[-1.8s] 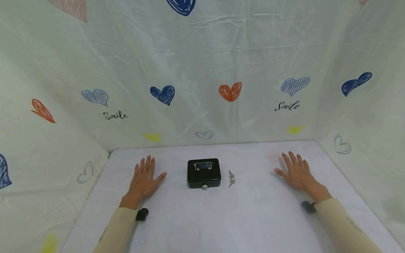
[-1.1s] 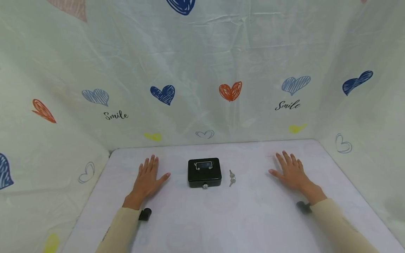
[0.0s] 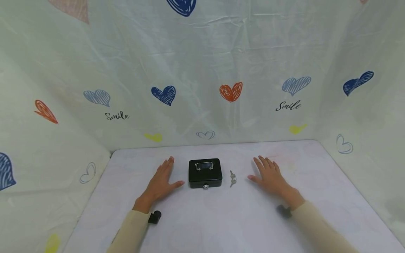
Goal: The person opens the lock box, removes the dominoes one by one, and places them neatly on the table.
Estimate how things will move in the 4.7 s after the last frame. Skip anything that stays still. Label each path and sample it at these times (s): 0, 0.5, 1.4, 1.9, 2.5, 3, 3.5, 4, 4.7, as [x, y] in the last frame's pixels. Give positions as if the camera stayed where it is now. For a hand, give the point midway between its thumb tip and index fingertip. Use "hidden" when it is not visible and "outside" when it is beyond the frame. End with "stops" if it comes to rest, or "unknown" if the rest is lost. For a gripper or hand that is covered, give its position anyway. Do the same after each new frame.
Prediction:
small silver keys on a ring: [233, 179] [233, 179] [233, 179] [233, 179] [232, 179] [232, 179] [232, 179] [231, 179] [219, 187]
left hand: [175, 171] [181, 172] [188, 172] [190, 172] stops
right hand: [251, 168] [244, 170] [233, 174] [232, 176] [232, 178] [233, 178] [232, 179] [231, 180] [218, 191]

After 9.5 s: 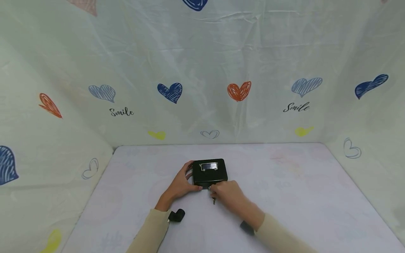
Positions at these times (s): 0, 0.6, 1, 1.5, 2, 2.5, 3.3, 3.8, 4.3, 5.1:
right hand: [211, 197] [211, 197] [211, 197] [213, 198] [217, 187] [221, 176] [219, 175] [219, 175] [219, 174] [219, 171]

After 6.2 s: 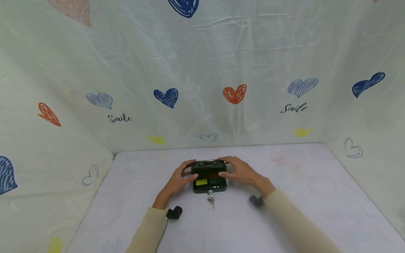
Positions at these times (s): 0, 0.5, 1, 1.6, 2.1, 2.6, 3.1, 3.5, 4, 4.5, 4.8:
left hand: [194, 169] [194, 167] [193, 164] [191, 161] [190, 160] [189, 159] [191, 160] stops
right hand: [217, 168] [218, 165] [220, 161] [220, 159] [221, 158] [222, 158] [221, 156] [221, 155] [219, 155] stops

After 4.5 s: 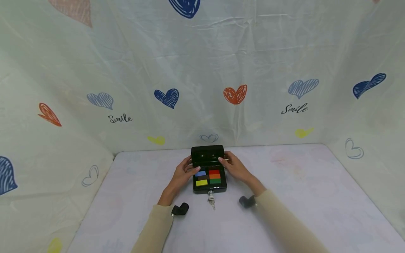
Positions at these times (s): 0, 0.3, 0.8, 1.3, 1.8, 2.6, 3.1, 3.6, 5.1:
left hand: [193, 162] [193, 162] [193, 163] [193, 168] [194, 174] [195, 178] stops
right hand: [218, 157] [218, 158] [219, 159] [222, 161] [224, 165] [218, 171] [214, 173] [209, 176] [201, 185]

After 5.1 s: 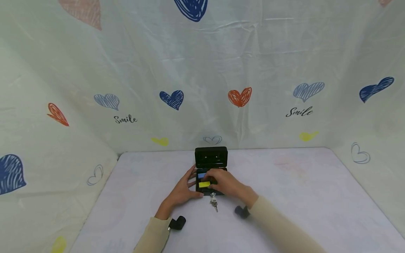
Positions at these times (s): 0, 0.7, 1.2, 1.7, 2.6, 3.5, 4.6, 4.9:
yellow domino: [204, 185] [204, 185] [204, 185] [204, 185] [204, 186] [210, 179] [231, 172] [238, 171]
right hand: [204, 186] [203, 186] [203, 186] [202, 187] [200, 189] [206, 183] [229, 176] [236, 175]

